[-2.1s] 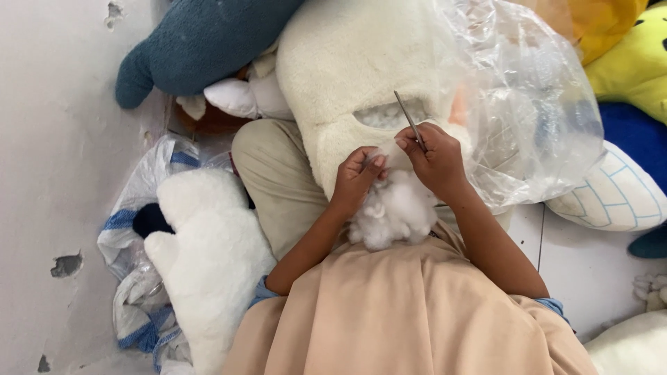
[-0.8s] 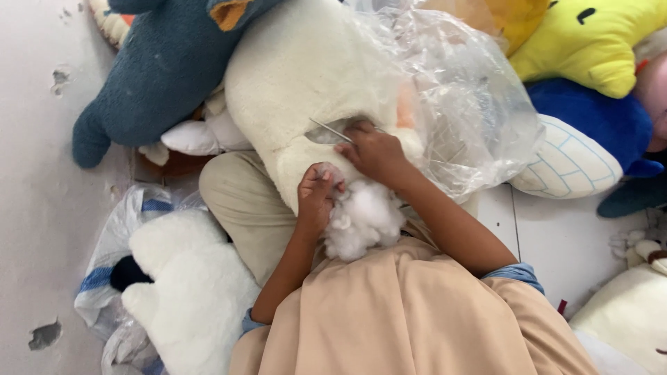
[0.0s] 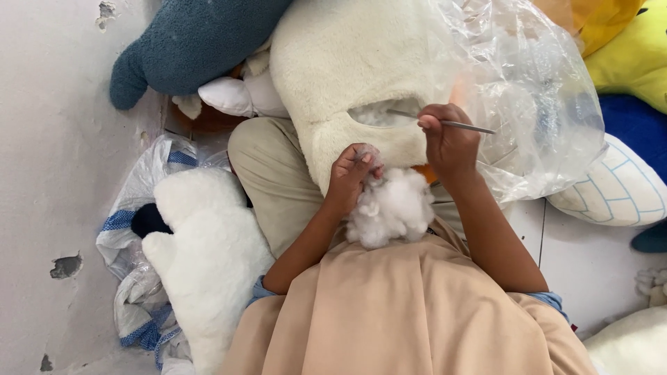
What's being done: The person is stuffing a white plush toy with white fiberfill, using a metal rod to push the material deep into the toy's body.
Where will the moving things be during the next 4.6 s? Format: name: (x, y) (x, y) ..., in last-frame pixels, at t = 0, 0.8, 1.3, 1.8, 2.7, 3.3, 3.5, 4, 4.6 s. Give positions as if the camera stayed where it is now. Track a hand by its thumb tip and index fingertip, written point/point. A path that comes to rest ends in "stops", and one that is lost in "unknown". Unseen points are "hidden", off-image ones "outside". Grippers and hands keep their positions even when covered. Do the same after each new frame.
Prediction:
thin metal rod: (442, 122) (443, 116) (456, 119) (434, 121) (457, 122) (463, 133) (447, 132) (450, 133) (453, 131)
right hand: (422, 119)/(419, 118) (425, 110)/(422, 112) (440, 111)/(432, 116) (416, 114)/(413, 116) (441, 114)/(432, 118) (446, 123)/(439, 125) (432, 124)/(428, 128) stops

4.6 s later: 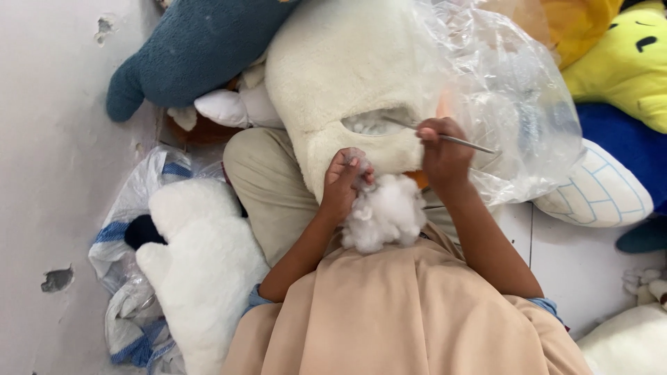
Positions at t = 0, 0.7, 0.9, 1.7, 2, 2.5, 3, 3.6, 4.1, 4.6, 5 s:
thin metal rod: (440, 135) (406, 141) (393, 139) (392, 155) (473, 154) (368, 146) (421, 90) (442, 115) (449, 127) (446, 126) (432, 133)
small tuft of fiberfill: (356, 162) (355, 163) (355, 163) (352, 162) (363, 165) (361, 172) stops
left hand: (355, 158)/(360, 153) (355, 159)/(358, 156) (354, 158)/(358, 155) (356, 162)/(359, 158) (362, 162)/(368, 159) (373, 169)/(371, 158) (372, 170)/(375, 169) (364, 166)/(370, 166) stops
right hand: (422, 129)/(418, 131) (403, 138)/(405, 141) (397, 138)/(399, 141) (377, 146)/(378, 144) (489, 155)/(457, 153) (369, 161)/(368, 158) (425, 97)/(422, 105) (444, 125)/(425, 114) (427, 121)/(423, 124) (423, 119)/(421, 123) (408, 124)/(408, 125)

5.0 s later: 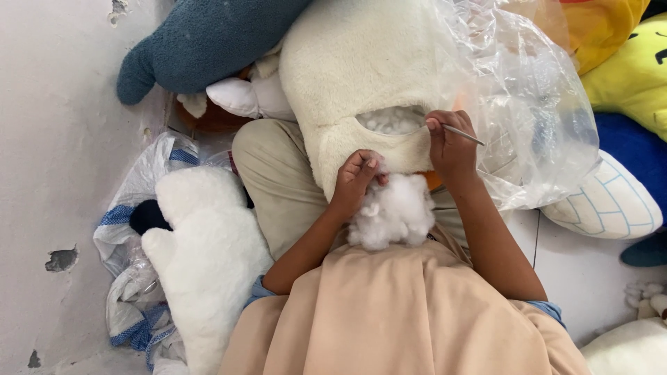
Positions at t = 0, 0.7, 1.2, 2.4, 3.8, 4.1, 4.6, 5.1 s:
thin metal rod: (451, 129) (464, 133) (456, 130) (378, 142) (439, 91) (505, 122) (460, 124) (451, 137)
left hand: (374, 158)/(380, 162) (374, 157)/(380, 159) (376, 156)/(381, 158) (381, 162)/(376, 141) (372, 156)/(377, 152) stops
right hand: (427, 119)/(426, 119) (442, 122)/(437, 126) (432, 117)/(430, 117) (376, 162)/(385, 152) (427, 123)/(428, 107) (491, 116)/(466, 117) (433, 112)/(430, 111) (427, 125)/(427, 120)

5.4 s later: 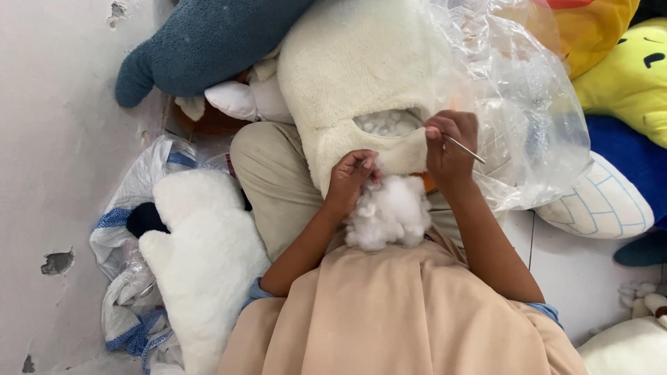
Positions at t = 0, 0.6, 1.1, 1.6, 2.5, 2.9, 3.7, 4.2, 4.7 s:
thin metal rod: (453, 142) (386, 143) (423, 104) (405, 115) (446, 140) (435, 149) (369, 161) (392, 148) (421, 135)
left hand: (370, 160)/(372, 154) (371, 162)/(374, 150) (378, 166)/(380, 159) (375, 165)/(378, 159) (374, 164)/(377, 159) (376, 165)/(379, 162) (372, 167)/(370, 147) (382, 172)/(385, 165) (385, 172)/(386, 165)
right hand: (426, 131)/(425, 126) (383, 164)/(384, 159) (423, 108)/(423, 114) (417, 133)/(408, 118) (420, 125)/(423, 122) (410, 130)/(414, 128) (374, 182)/(375, 164) (397, 158)/(396, 157) (419, 121)/(413, 122)

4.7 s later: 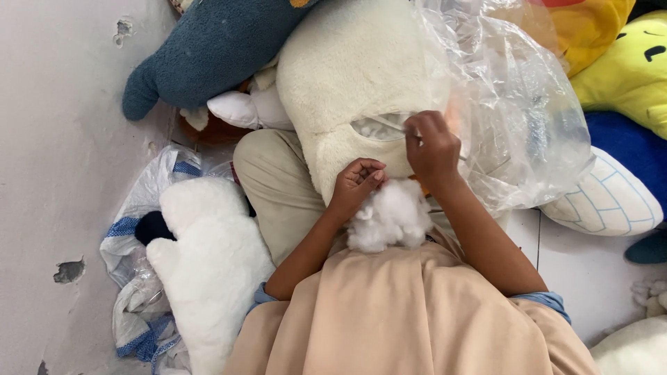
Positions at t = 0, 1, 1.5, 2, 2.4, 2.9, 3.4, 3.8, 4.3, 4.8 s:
thin metal rod: (415, 135) (458, 111) (454, 120) (462, 122) (460, 124) (450, 135) (455, 135) (448, 138) (438, 137) (434, 139)
left hand: (381, 173)/(382, 166) (375, 83)/(388, 40) (389, 110)/(389, 61) (377, 88)/(385, 61) (401, 116)/(390, 71) (398, 119)/(392, 75) (394, 124)/(393, 76) (411, 130)/(392, 74) (390, 124)/(391, 73) (383, 115)/(393, 71)
right hand: (412, 122)/(407, 123) (441, 141)/(431, 140) (437, 142)/(424, 144) (432, 115)/(429, 117) (425, 111)/(426, 113) (427, 128)/(430, 131) (429, 126)/(432, 129) (420, 132)/(419, 134) stops

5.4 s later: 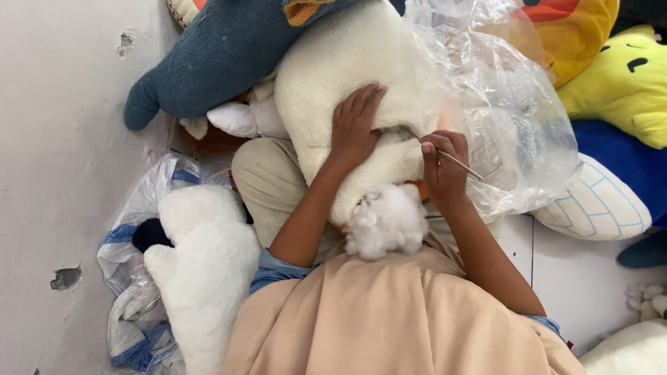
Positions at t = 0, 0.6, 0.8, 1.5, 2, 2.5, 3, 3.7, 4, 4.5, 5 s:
thin metal rod: (446, 156) (435, 153) (479, 150) (399, 180) hidden hidden hidden (419, 165) (428, 158) (423, 167) (441, 110)
clump of white fiberfill: (386, 221) (386, 221) (386, 221) (387, 228) (393, 237) (387, 213) (384, 216) (391, 216) (393, 224) stops
large white plush toy with open seam: (359, 99) (357, 102) (353, 113) (345, 123) stops
left hand: (377, 130)/(385, 89) (364, 121)/(383, 90) (366, 132)/(379, 97) (380, 235)/(369, 207) (383, 244)/(385, 214) (351, 224)/(371, 212) (385, 218)/(375, 199) (391, 231)/(373, 209) (379, 236)/(366, 194) (384, 199)/(388, 192) (373, 194)/(376, 186)
right hand: (423, 145)/(418, 140) (421, 145)/(413, 151) (463, 150)/(453, 163) (392, 222)/(397, 192) (394, 248)/(390, 214) (387, 232)/(390, 201) (390, 230)/(397, 192) (403, 188)/(402, 181) (413, 185)/(407, 172) (399, 191)/(401, 189) (417, 135)/(418, 134)

